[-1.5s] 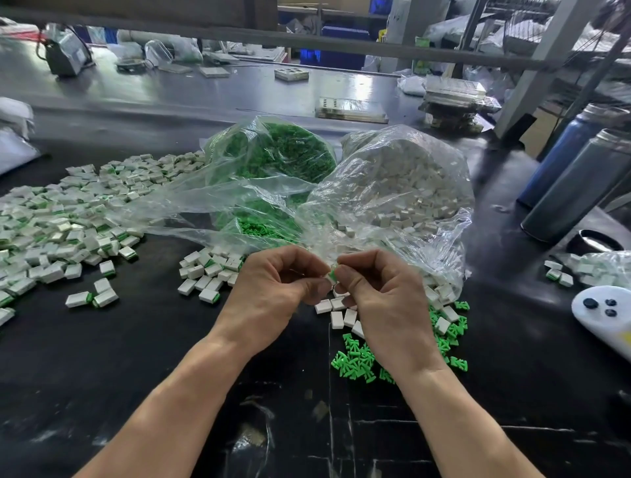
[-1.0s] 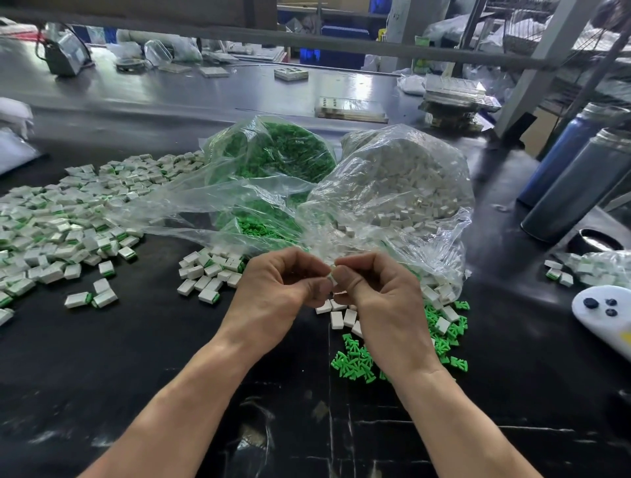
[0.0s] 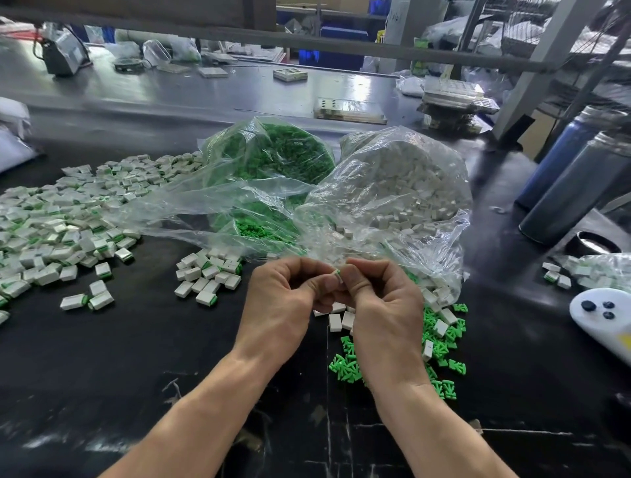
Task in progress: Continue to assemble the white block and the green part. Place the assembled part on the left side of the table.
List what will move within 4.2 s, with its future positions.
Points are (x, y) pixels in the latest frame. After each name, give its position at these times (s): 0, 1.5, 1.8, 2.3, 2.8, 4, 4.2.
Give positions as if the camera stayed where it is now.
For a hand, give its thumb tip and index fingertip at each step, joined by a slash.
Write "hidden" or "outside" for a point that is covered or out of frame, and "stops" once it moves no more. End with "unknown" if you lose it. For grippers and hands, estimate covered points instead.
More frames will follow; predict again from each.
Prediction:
small white block: (338, 279) (325, 273) (331, 276) (325, 280) (328, 279) (356, 280) (351, 278)
small green clip: (338, 272) (329, 267) (334, 271) (329, 277) (332, 276) (361, 277) (356, 274)
left hand: (337, 277)/(340, 272) (317, 280)/(327, 277) (323, 281)/(331, 277) (317, 281)/(326, 275) (321, 279)/(331, 272) (362, 286)/(357, 282) (358, 283)/(353, 279)
right hand: (347, 268)/(346, 267) (334, 278)/(329, 271) (340, 283)/(336, 275) (330, 282)/(328, 277) (337, 283)/(332, 278) (368, 261)/(325, 265) (363, 262)/(323, 271)

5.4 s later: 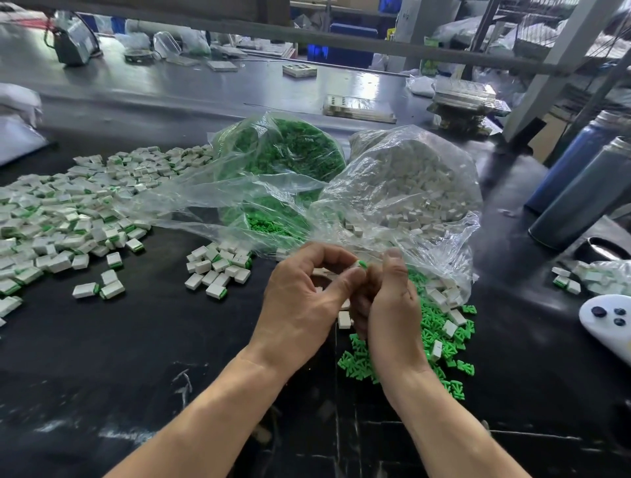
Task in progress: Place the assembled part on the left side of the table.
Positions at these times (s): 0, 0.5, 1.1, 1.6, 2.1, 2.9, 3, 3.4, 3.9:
small white block: (357, 267) (343, 270) hidden hidden hidden hidden hidden hidden hidden
small green clip: (362, 264) (348, 267) hidden hidden hidden hidden hidden hidden hidden
small white block: hidden hidden (317, 292) (317, 292) (319, 286) (323, 278) (325, 275) (339, 267) (343, 271)
left hand: (362, 271)/(356, 265) (347, 276)/(349, 268) (272, 261)/(273, 261) (245, 244)/(238, 248) (332, 283)/(311, 285) (327, 279)/(325, 270) (331, 276)/(330, 267) (337, 273)/(339, 264) (342, 275)/(345, 263)
right hand: (388, 248)/(342, 280) (351, 263)/(346, 269) (360, 263)/(356, 279) (381, 263)/(378, 277) (376, 278)/(390, 291) (387, 280)/(390, 290) (387, 276)/(391, 289) (366, 259)/(362, 262) (360, 261)/(352, 258)

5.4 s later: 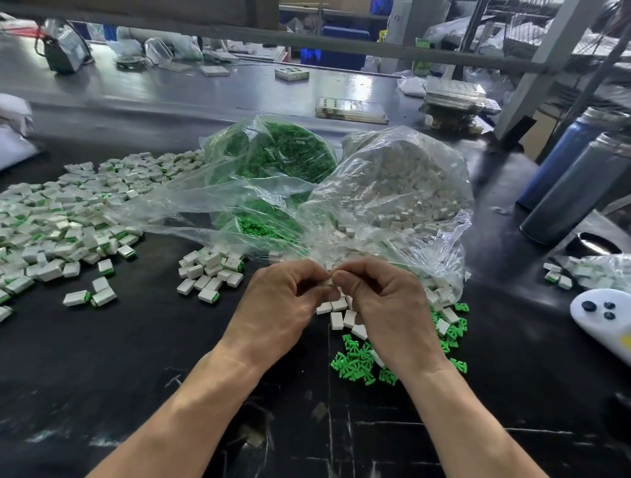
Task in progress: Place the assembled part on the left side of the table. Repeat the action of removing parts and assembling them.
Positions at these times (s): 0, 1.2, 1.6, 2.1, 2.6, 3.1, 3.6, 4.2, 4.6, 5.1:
small white block: (328, 279) (327, 276) (343, 271) (348, 276) (352, 277) (349, 276) (332, 269) hidden hidden hidden
small green clip: (333, 275) (334, 275) (351, 270) (353, 274) (356, 275) (353, 273) (337, 267) hidden hidden hidden
left hand: (341, 291)/(338, 284) (327, 283)/(330, 279) (348, 277)/(344, 271) (357, 283)/(356, 276) (360, 279)/(358, 274) (356, 278)/(355, 274) (340, 272)/(336, 266) (235, 256)/(236, 247) (231, 252)/(230, 242) (300, 274)/(302, 260)
right hand: (334, 275)/(331, 275) (337, 284)/(333, 278) (362, 245)/(323, 304) (356, 251)/(315, 279) (366, 260)/(320, 267) (364, 258)/(318, 263) (343, 257)/(337, 270) (373, 244)/(379, 303) (378, 249)/(378, 299) (371, 258)/(367, 287)

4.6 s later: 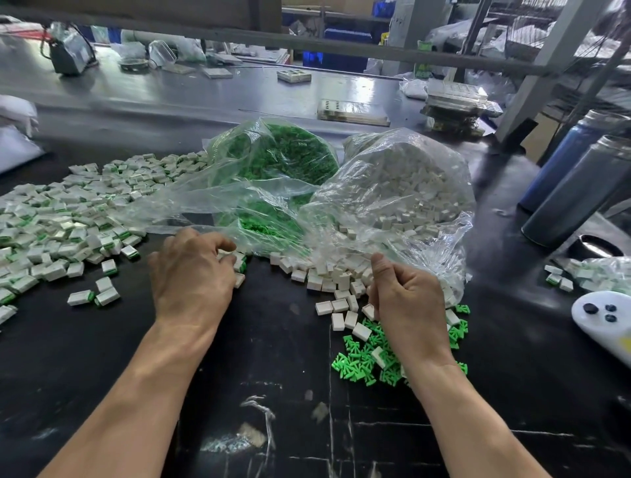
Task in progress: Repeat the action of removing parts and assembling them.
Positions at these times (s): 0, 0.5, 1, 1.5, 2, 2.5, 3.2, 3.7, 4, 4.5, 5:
small white block: (276, 258) hidden hidden hidden (298, 277) (329, 276) (331, 271) (338, 278) (337, 279) (340, 277) (340, 269)
left hand: (233, 253)/(232, 243) (302, 275)/(304, 261) (280, 271)/(283, 248) (285, 276)/(283, 256) (302, 278)/(301, 271) (332, 283)/(330, 271) (332, 279)/(331, 271) (341, 282)/(336, 280) (341, 282)/(337, 282) (341, 278)/(336, 278) (344, 269)/(342, 268)
right hand: (379, 250)/(378, 301) (372, 259)/(368, 288) (384, 281)/(387, 291) (376, 293)/(377, 296) (364, 278)/(372, 279) (354, 268)/(356, 258) (349, 265)/(348, 264) (348, 268)/(349, 266) (347, 270)/(347, 270) (349, 267)/(349, 272) (369, 252)/(350, 260)

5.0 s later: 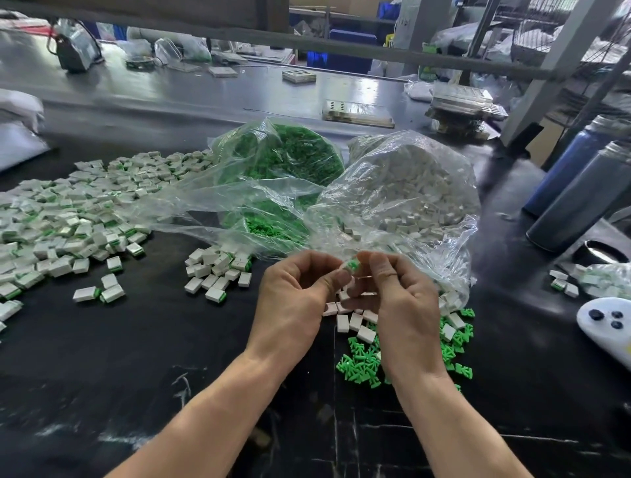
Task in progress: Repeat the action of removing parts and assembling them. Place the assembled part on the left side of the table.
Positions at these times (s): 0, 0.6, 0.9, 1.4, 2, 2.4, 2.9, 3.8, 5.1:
small white block: (347, 270) (359, 274) (360, 276) (359, 277) (359, 277) (357, 276) (357, 276) (356, 272) (190, 251)
small green clip: (353, 265) (365, 272) (366, 275) (365, 275) (362, 274) (360, 272) (361, 272) (361, 269) hidden
left hand: (351, 271)/(349, 269) (364, 279)/(361, 277) (363, 281)/(364, 277) (365, 284)/(363, 275) (365, 279)/(364, 277) (364, 278)/(363, 275) (363, 278)/(362, 276) (362, 274)/(361, 275) (278, 264)/(277, 264)
right hand: (376, 253)/(357, 261) (374, 252)/(326, 268) (370, 257)/(321, 269) (365, 259)/(324, 275) (369, 262)/(323, 262) (367, 262)/(322, 259) (367, 262)/(320, 262) (365, 257)/(320, 260) (383, 283)/(383, 288)

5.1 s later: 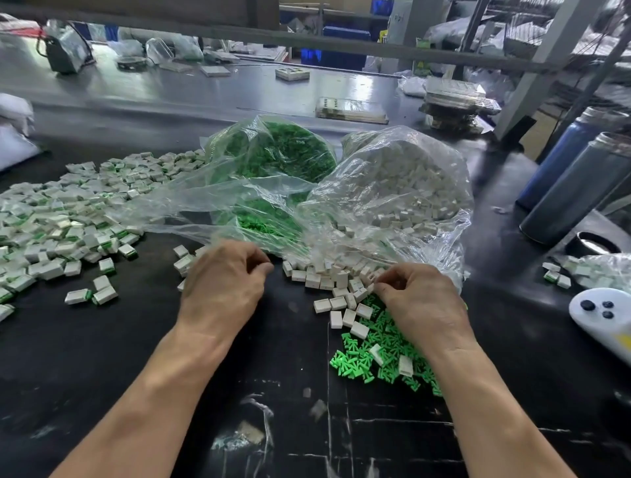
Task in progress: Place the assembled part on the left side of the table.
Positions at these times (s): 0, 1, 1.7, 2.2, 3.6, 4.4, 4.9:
small white block: (299, 276) (299, 277) (301, 280) (320, 281) (330, 285) (328, 276) (320, 263)
left hand: (271, 262)/(269, 262) (306, 277)/(300, 274) (314, 278)/(309, 272) (328, 284)/(320, 279) (335, 290)/(332, 284) (334, 285)/(334, 267) (327, 265)/(325, 256)
right hand: (376, 278)/(376, 283) (364, 288)/(377, 291) (366, 291)/(374, 293) (370, 299)/(381, 302) (365, 296)/(367, 299) (360, 276)/(355, 270) (328, 252)/(329, 251)

